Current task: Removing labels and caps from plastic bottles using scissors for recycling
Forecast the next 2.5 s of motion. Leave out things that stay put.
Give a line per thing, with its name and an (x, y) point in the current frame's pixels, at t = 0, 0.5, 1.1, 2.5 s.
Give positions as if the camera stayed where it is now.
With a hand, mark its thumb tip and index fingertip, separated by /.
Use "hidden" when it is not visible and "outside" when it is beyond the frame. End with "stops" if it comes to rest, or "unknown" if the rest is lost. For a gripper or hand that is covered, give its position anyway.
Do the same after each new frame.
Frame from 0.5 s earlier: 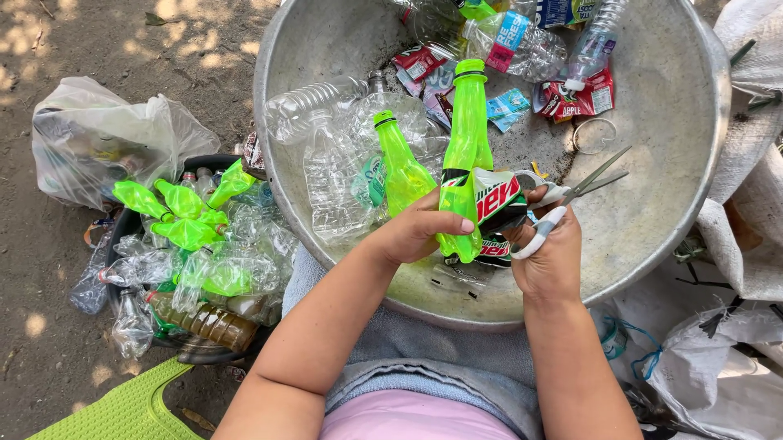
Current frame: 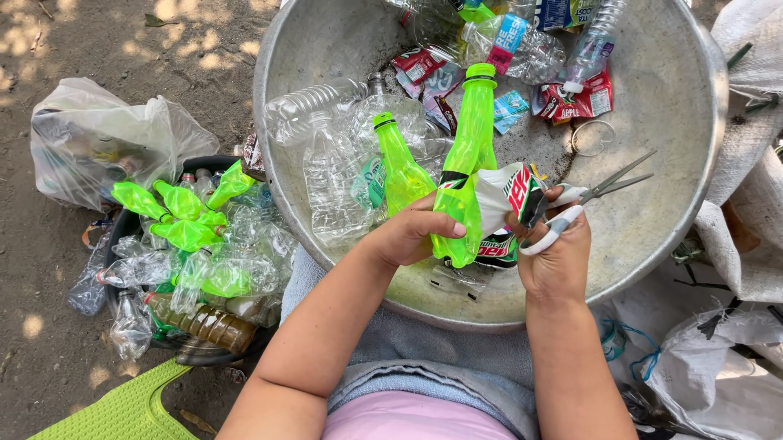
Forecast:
green plastic soda bottle: (465, 169) (463, 167) (490, 182) (452, 157)
white-handled scissors: (581, 200) (576, 193) (584, 199) (598, 199)
left hand: (458, 233)/(474, 198) (460, 235)/(474, 196) (479, 257)/(487, 171) (478, 234)/(469, 166)
right hand: (512, 216)/(551, 198) (508, 220)/(543, 193) (512, 209)/(564, 193) (522, 197)/(569, 195)

